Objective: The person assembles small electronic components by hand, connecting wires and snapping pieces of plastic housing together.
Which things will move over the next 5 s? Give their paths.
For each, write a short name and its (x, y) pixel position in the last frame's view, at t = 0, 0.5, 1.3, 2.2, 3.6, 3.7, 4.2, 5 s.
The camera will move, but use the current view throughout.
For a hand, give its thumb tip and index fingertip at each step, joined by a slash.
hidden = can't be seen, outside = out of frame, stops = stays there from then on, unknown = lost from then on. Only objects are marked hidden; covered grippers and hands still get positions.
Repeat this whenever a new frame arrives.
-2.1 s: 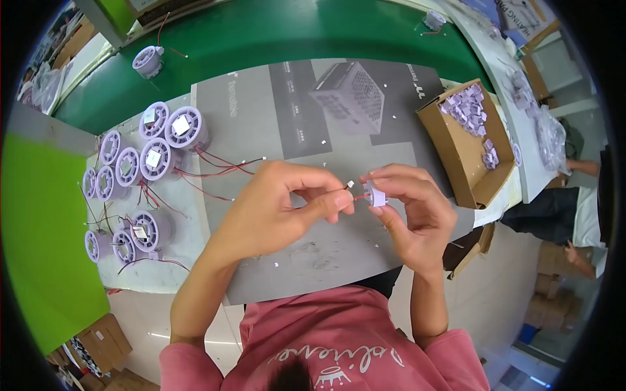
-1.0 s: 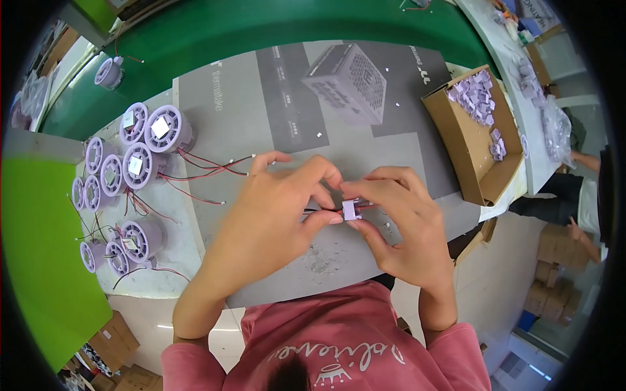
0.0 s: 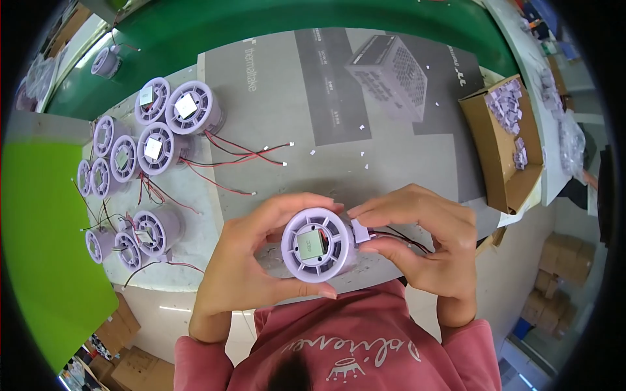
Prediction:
round lilac fan housing with wires: (318, 245) (338, 266) (229, 95) hidden (164, 19) stops
small lilac plastic connector piece: (360, 231) (391, 254) (298, 74) hidden (186, 3) stops
small lilac plastic connector piece: hidden hidden hidden (494, 130) (511, 238) (493, 242) (428, 190) (426, 197)
left hand: (336, 292)/(330, 204) (355, 319)/(348, 216) (305, 157)/(276, 22) outside (328, 195)/(330, 181) (345, 192)/(349, 182) (395, 193)/(393, 190) (411, 199)/(403, 210)
right hand: (361, 250)/(366, 217) (376, 276)/(390, 249) (491, 181)/(506, 144) (493, 138)/(500, 131) (501, 261)/(513, 209) (480, 261)/(494, 217) (421, 204)/(433, 174) (419, 210)/(430, 180)

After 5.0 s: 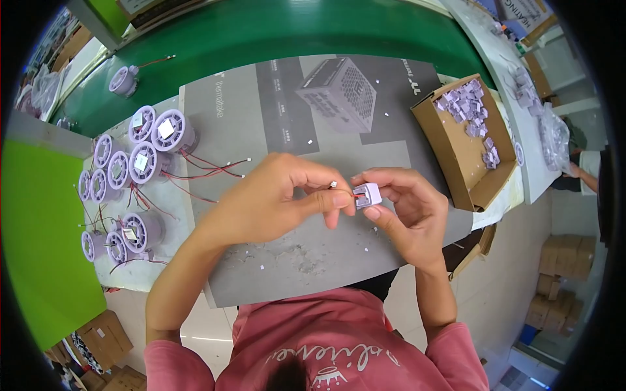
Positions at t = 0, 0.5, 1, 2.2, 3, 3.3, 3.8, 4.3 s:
round lilac fan housing with wires: outside outside outside hidden (262, 217) (263, 234) (279, 248) (289, 258)
small lilac plastic connector piece: (367, 195) (359, 199) (352, 201) (354, 205) (317, 213) (324, 228) (329, 240) (342, 244)
left hand: (348, 197)/(347, 210) (344, 195)/(341, 185) (340, 186)/(334, 185) (327, 216)/(329, 195) (272, 252)/(270, 190) (276, 274)/(285, 205) (285, 301)/(299, 212) (301, 330)/(307, 212)
right hand: (363, 209)/(367, 179) (361, 206)/(361, 178) (360, 200)/(357, 179) (360, 210)/(359, 188) (318, 219)/(306, 195) (318, 238)/(312, 211) (327, 251)/(323, 231) (339, 261)/(340, 234)

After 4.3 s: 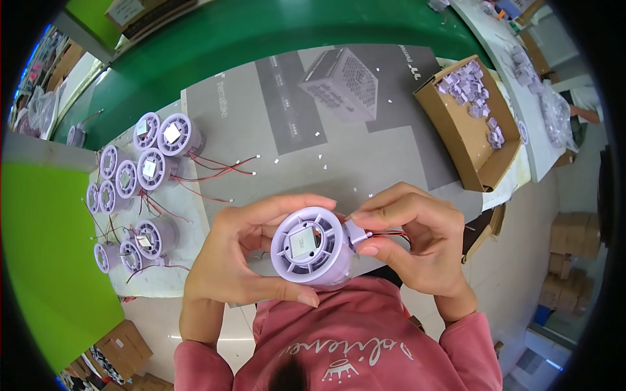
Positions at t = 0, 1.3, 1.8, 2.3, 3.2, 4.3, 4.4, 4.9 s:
round lilac fan housing with wires: (311, 247) outside stops
small lilac plastic connector piece: (355, 233) hidden (189, 52) stops
small lilac plastic connector piece: hidden (485, 123) (490, 142) (503, 114) (407, 185) (381, 161) (376, 161) (370, 166)
left hand: (325, 320)/(322, 202) (243, 29)/(238, 14) (413, 8)/outside (385, 29)/(378, 17) (344, 199)/(346, 193) (340, 172)/(354, 153) (338, 172)/(355, 154) (346, 179)/(349, 179)
right hand: (358, 248)/(357, 221) (482, 149)/(482, 128) (494, 154)/(493, 138) (495, 125)/(496, 98) (404, 194)/(400, 169) (380, 179)/(384, 142) (374, 179)/(378, 142) (369, 183)/(374, 148)

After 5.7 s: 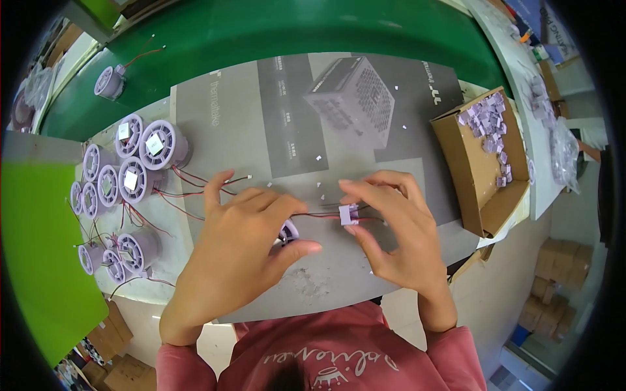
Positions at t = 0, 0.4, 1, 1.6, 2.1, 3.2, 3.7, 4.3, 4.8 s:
round lilac fan housing with wires: (286, 233) (281, 243) (284, 271) (288, 297) (144, 66) (123, 54) stops
small lilac plastic connector piece: (349, 214) (312, 228) (323, 257) (334, 283) (176, 47) (142, 48) stops
round lilac fan housing with wires: (161, 145) (161, 145) (161, 145) (161, 145) (161, 145) (166, 154) (234, 248) (249, 255) (249, 255)
small lilac plastic connector piece: hidden hidden hidden hidden (503, 182) (503, 173) (451, 252) (421, 245) (413, 245)
left hand: (306, 265)/(297, 213) (293, 279)/(287, 217) (303, 316)/(292, 228) (310, 312)/(310, 254) (156, 87)/(149, 42) (165, 186)/(165, 124) (266, 260)/(273, 238) (329, 289)/(339, 273) (355, 272)/(366, 261)
right hand: (355, 229)/(348, 188) (325, 234)/(299, 203) (333, 268)/(326, 248) (340, 282)/(335, 278) (495, 178)/(501, 172) (499, 184)/(499, 159) (452, 269)/(457, 220) (440, 246)/(406, 225) (435, 234)/(398, 226)

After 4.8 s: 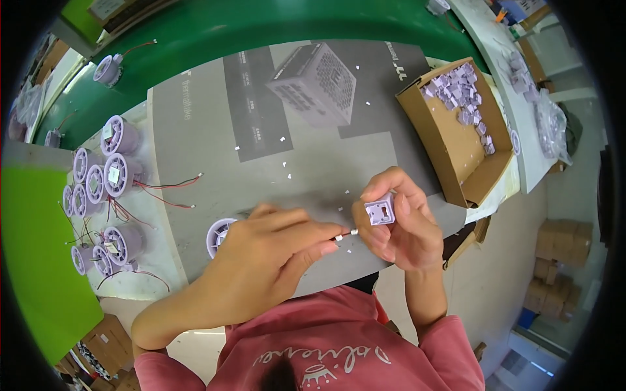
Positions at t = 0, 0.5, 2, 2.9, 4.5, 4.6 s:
small lilac plastic connector piece: (379, 211) (428, 200) hidden hidden hidden hidden
left hand: (324, 246)/(335, 234) (322, 245)/(326, 237) (275, 212)/(269, 213) (260, 193)/(255, 198) (308, 215)/(307, 211) (309, 216)/(307, 212)
right hand: (402, 197)/(361, 193) (431, 209)/(423, 175) (541, 124)/(542, 131) (495, 141)/(493, 132) (370, 189)/(353, 161) (367, 191)/(352, 161)

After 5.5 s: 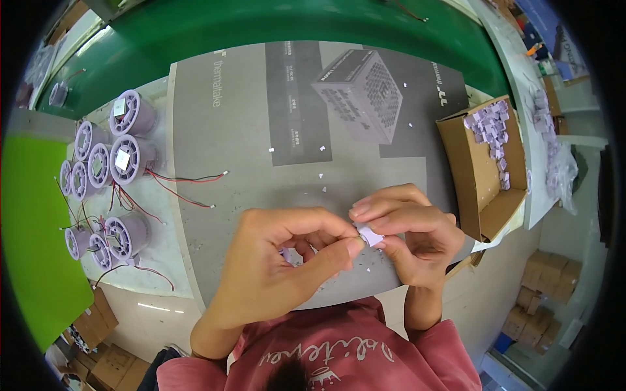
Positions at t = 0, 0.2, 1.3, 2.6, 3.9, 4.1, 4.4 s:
round lilac fan housing with wires: (291, 256) (287, 256) (269, 255) (297, 300) (324, 306) (316, 294) (220, 255)
small lilac plastic connector piece: (370, 235) (370, 226) (318, 236) (352, 285) (383, 280) (387, 255) (329, 200)
left hand: (351, 242)/(353, 242) (359, 237)/(355, 230) (292, 277)/(277, 219) (336, 327)/(310, 247) (345, 305)/(342, 242) (350, 320)/(334, 208) (294, 276)/(247, 130)
right hand: (362, 242)/(369, 228) (369, 233)/(376, 207) (336, 242)/(310, 208) (347, 284)/(352, 279) (366, 276)/(374, 274) (383, 285)/(426, 249) (486, 188)/(494, 187)

